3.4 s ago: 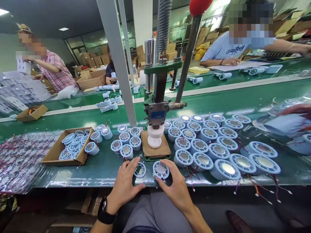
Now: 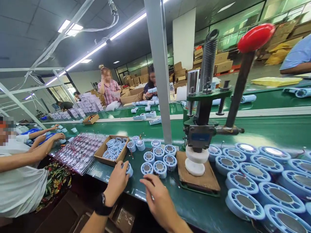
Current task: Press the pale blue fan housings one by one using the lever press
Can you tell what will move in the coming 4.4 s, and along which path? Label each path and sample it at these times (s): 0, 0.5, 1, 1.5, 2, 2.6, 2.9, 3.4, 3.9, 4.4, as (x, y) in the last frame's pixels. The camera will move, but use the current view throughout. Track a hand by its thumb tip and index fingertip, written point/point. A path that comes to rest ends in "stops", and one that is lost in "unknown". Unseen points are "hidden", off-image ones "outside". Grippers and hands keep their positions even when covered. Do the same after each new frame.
red-knobbed press lever: (242, 81) (242, 81) (242, 81) (242, 81) (242, 81) (242, 81) (242, 78) (238, 82) (233, 87) (241, 78)
pale blue fan housing: (127, 170) (130, 194) (195, 204) (195, 204) (184, 198) (179, 173) (196, 161) (181, 169) (166, 176) (147, 169)
pale blue plastic ring: hidden hidden (174, 190) (172, 186) (184, 196) hidden hidden hidden hidden hidden
right hand: (149, 187)/(137, 177) (131, 202)/(123, 188) (191, 205)/(190, 189) (190, 208)/(191, 188) (186, 206)/(187, 180) (249, 108)/(248, 77) (262, 5)/(228, 38) unknown

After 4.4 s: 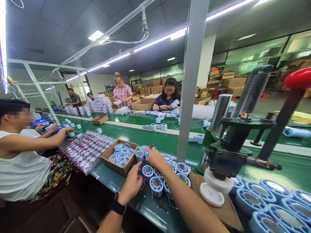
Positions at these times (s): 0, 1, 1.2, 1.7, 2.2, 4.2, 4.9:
red-knobbed press lever: (284, 116) (284, 116) (284, 116) (284, 116) (284, 116) (289, 118) (288, 122)
pale blue fan housing: (147, 154) outside outside outside outside (188, 189) hidden
pale blue plastic ring: hidden (189, 225) (186, 224) (192, 227) (200, 232) hidden hidden
left hand: (138, 176)/(141, 162) (184, 217)/(192, 216) (185, 224)/(192, 212) outside/(190, 204) outside/(200, 212) (197, 201)/(195, 182) (195, 175)/(196, 160)
right hand: (147, 159)/(146, 149) outside outside/(221, 230) outside/(200, 221) outside/(207, 220) (293, 67)/(277, 81) (291, 65)/(281, 78)

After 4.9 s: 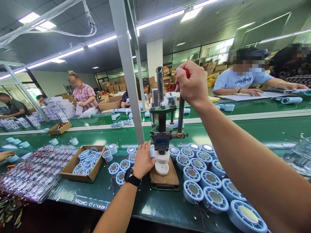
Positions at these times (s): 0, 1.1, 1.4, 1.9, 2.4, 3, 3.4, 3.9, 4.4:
pale blue fan housing: (113, 149) (121, 153) (123, 156) (130, 152) (126, 154) (123, 156) stops
pale blue fan housing: hidden hidden hidden hidden (140, 198) (151, 200) (154, 201) (154, 197) (153, 197)
pale blue plastic ring: hidden hidden hidden hidden hidden (90, 154) (141, 187) (155, 196) (154, 199)
left hand: (150, 158)/(150, 146) (122, 149)/(118, 147) (123, 149)/(121, 147) (124, 158)/(131, 150) (117, 168)/(125, 166) (91, 152)/(93, 152) (137, 181)/(139, 180) (152, 208)/(153, 183) (156, 209)/(152, 194)
right hand: (178, 70)/(175, 78) (177, 70)/(174, 79) (176, 71)/(174, 79) (179, 75)/(175, 79) (159, 171)/(153, 156) (152, 207)/(146, 196) (154, 208)/(153, 187) (157, 209)/(150, 194) (158, 205)/(163, 189)

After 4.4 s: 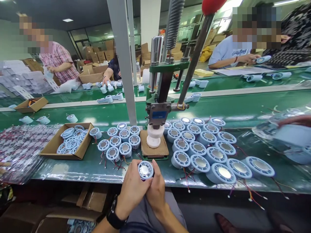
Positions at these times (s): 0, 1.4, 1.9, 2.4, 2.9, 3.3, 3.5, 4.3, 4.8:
red-knobbed press lever: (195, 52) (189, 60) (196, 62) (207, 65) (191, 56) stops
pale blue fan housing: (145, 170) (151, 135) (153, 142) (152, 145) (153, 139) (154, 142) (120, 150) (125, 150) (125, 150)
pale blue fan housing: (95, 133) (95, 133) (95, 133) (95, 135) (93, 160) (103, 147) stops
pale blue plastic ring: hidden hidden hidden hidden hidden hidden (64, 137) (84, 171) (74, 174)
left hand: (147, 177)/(143, 165) (157, 139)/(151, 128) (149, 147)/(138, 131) (88, 136)/(97, 130) (84, 169)/(93, 151) (74, 140)/(72, 139) (71, 139)/(68, 140) (86, 176)/(85, 176) (79, 174)/(68, 168)
right hand: (149, 174)/(154, 161) outside/(208, 4) unknown

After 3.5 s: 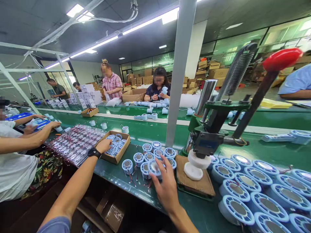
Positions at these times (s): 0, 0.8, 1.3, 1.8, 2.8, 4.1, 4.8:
red-knobbed press lever: (259, 97) (259, 97) (259, 97) (259, 97) hidden (292, 111) (258, 96)
pale blue fan housing: hidden hidden (148, 195) (193, 197) (198, 203) (201, 164) (182, 190)
pale blue plastic ring: (110, 140) (119, 174) (113, 174) (184, 200) hidden hidden hidden
left hand: (114, 142)/(112, 143) (120, 179)/(119, 179) (117, 175)/(109, 166) (184, 210)/(182, 181) (187, 205)/(179, 186) (205, 173)/(189, 149) (159, 180)/(162, 168)
right hand: (153, 169)/(154, 156) (128, 152)/(128, 146) (144, 206)/(142, 185) (184, 207)/(194, 187) unknown

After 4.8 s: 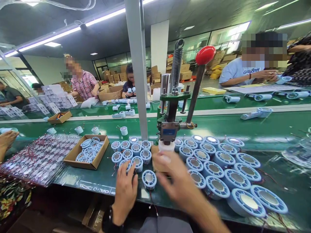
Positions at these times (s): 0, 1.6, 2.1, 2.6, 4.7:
pair of pale blue fan housings: hidden (270, 156) (256, 151) (248, 149) hidden
left hand: (136, 173)/(138, 162) (141, 157)/(142, 147) (144, 164)/(144, 152) (135, 160)/(138, 152) (125, 149)/(125, 141)
right hand: (160, 165)/(153, 150) (232, 156)/(249, 146) unknown

